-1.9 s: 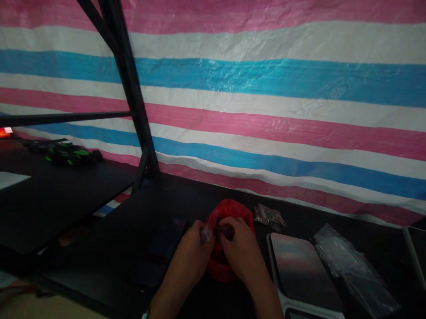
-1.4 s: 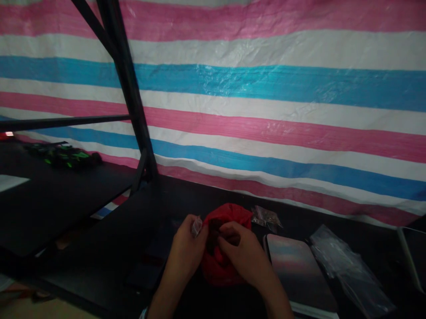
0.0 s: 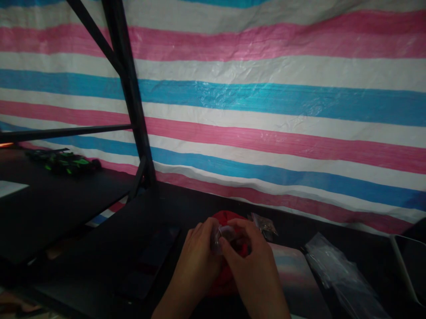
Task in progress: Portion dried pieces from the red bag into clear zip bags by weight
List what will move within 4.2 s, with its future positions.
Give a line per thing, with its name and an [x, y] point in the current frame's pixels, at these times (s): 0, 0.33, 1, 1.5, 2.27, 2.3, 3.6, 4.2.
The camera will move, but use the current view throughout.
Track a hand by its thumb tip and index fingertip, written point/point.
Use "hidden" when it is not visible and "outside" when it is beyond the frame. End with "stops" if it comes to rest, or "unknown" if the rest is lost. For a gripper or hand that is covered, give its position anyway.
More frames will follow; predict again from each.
small clear zip bag: [216, 239] [212, 234] [199, 237] [189, 238] [206, 236] [207, 236] [215, 246] [235, 260]
small clear plastic cup: [228, 233] [219, 231] [222, 238] [213, 242] [214, 222] [213, 221] hidden hidden
left hand: [215, 244]/[222, 240] [217, 241]/[220, 228] unknown
right hand: [223, 238]/[223, 227] [222, 240]/[215, 227] [223, 243]/[215, 235] [209, 246]/[204, 239] [219, 234]/[216, 221] [219, 234]/[216, 221] [231, 234]/[226, 229] [238, 232]/[233, 234]

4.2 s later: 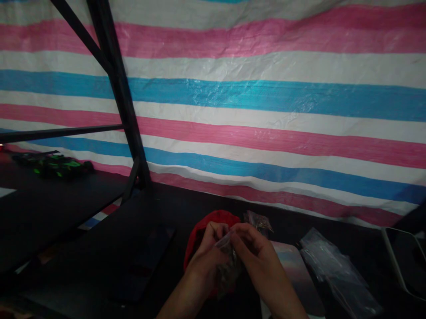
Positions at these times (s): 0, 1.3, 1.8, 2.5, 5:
small clear zip bag: [227, 259] [229, 239] [230, 244] [236, 249] [290, 267]
left hand: [230, 252]/[217, 242] [230, 223]/[232, 226] [232, 227]/[235, 233] [237, 234]/[237, 239] unknown
right hand: [230, 231]/[226, 233] [236, 224]/[233, 229] [235, 229]/[231, 233] [238, 235]/[233, 240] [304, 247]/[295, 253]

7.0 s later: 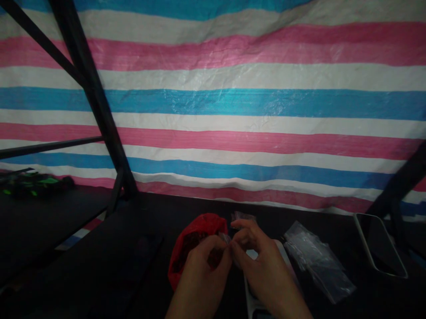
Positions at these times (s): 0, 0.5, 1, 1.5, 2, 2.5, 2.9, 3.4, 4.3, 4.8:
small clear zip bag: [227, 242] [212, 238] [211, 236] [206, 246] [214, 235] [211, 229] [212, 240] [206, 248] [216, 226] [225, 233]
left hand: [233, 246]/[230, 261] [207, 227]/[199, 245] [181, 222]/[181, 231] [170, 229]/[169, 235] [175, 232]/[178, 241] [204, 229]/[209, 217] [180, 236]/[192, 241] [165, 239]/[171, 255] [203, 232]/[212, 228] [212, 225]/[223, 221]
right hand: [229, 241]/[225, 228] [222, 238]/[223, 219] [207, 245]/[206, 232] [206, 255]/[194, 232] [211, 241]/[209, 219] [204, 242]/[209, 218] [206, 241]/[203, 236] [204, 245]/[195, 243] [209, 230]/[214, 218] [231, 225]/[228, 229]

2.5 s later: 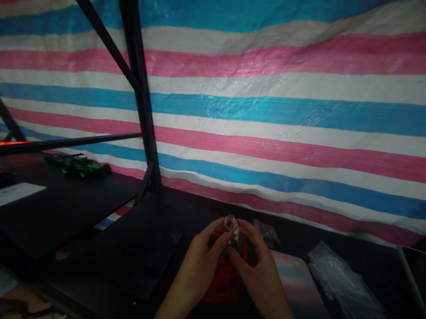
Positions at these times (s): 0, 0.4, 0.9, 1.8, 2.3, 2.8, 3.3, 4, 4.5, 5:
small clear zip bag: [232, 232] [231, 244] [222, 250] [236, 230] [246, 239] [253, 242] [254, 246] [258, 255] [292, 230] [281, 239]
left hand: [233, 231]/[235, 220] [206, 234]/[216, 241] [192, 234]/[196, 250] [230, 235]/[238, 231] [240, 229]/[249, 227] [250, 228]/[254, 236] [257, 232]/[259, 238] [267, 240]/[266, 250] [211, 217]/[210, 212] [203, 227]/[207, 227]
right hand: [230, 244]/[234, 221] [229, 244]/[226, 238] [225, 247]/[216, 244] [236, 233]/[240, 222] [260, 233]/[254, 236] [269, 237]/[260, 239] [267, 237]/[259, 241] [267, 242]/[262, 249] [293, 224]/[291, 225] [319, 237]/[311, 235]

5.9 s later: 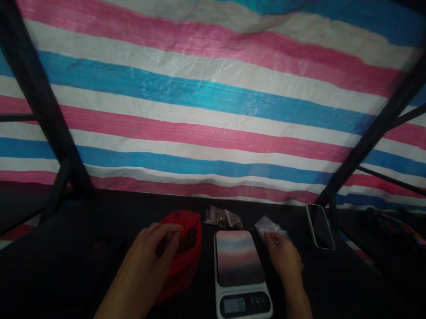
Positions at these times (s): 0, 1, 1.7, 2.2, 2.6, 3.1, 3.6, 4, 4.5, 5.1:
small clear zip bag: [269, 229] [208, 227] [186, 254] [106, 253] [159, 302] [144, 256] [149, 249] [155, 248] [142, 244] [163, 246]
small clear plastic cup: [170, 246] [170, 246] [170, 246] [170, 246] [178, 243] [178, 262] [193, 249] [191, 244] [180, 247] [174, 232]
left hand: [179, 233]/[184, 235] [209, 232]/[212, 238] [193, 267]/[201, 228] [136, 240]/[133, 239] [163, 315]/[170, 300] [161, 254]/[155, 250] [155, 264]/[157, 243] [166, 252]/[159, 240] [159, 242]/[147, 234] [168, 242]/[170, 233]
right hand: [267, 232]/[264, 236] [215, 226]/[218, 221] [189, 251]/[201, 246] [180, 235]/[177, 239] [177, 247]/[173, 243] [176, 277]/[167, 267] [192, 255]/[188, 245] [190, 248]/[187, 239] [171, 247]/[169, 243] [178, 230]/[181, 226]

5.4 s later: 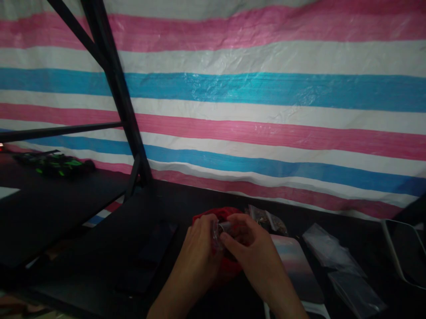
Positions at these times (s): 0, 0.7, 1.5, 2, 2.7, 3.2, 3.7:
small clear zip bag: [216, 237] [230, 231] [193, 229] [193, 232] [209, 230] [208, 231] [230, 261]
small clear plastic cup: [226, 229] [234, 227] [226, 226] [218, 234] [227, 219] [218, 215] [238, 236]
left hand: [217, 239]/[221, 228] [231, 240]/[230, 215] [202, 224]/[193, 214] [203, 234]/[197, 219] [218, 226]/[216, 220] [218, 226]/[215, 218] [224, 260]/[233, 253]
right hand: [222, 234]/[225, 221] [234, 234]/[227, 223] [226, 229]/[220, 224] [219, 240]/[210, 231] [231, 218]/[234, 209] [228, 225]/[223, 211] [243, 243]/[232, 237]

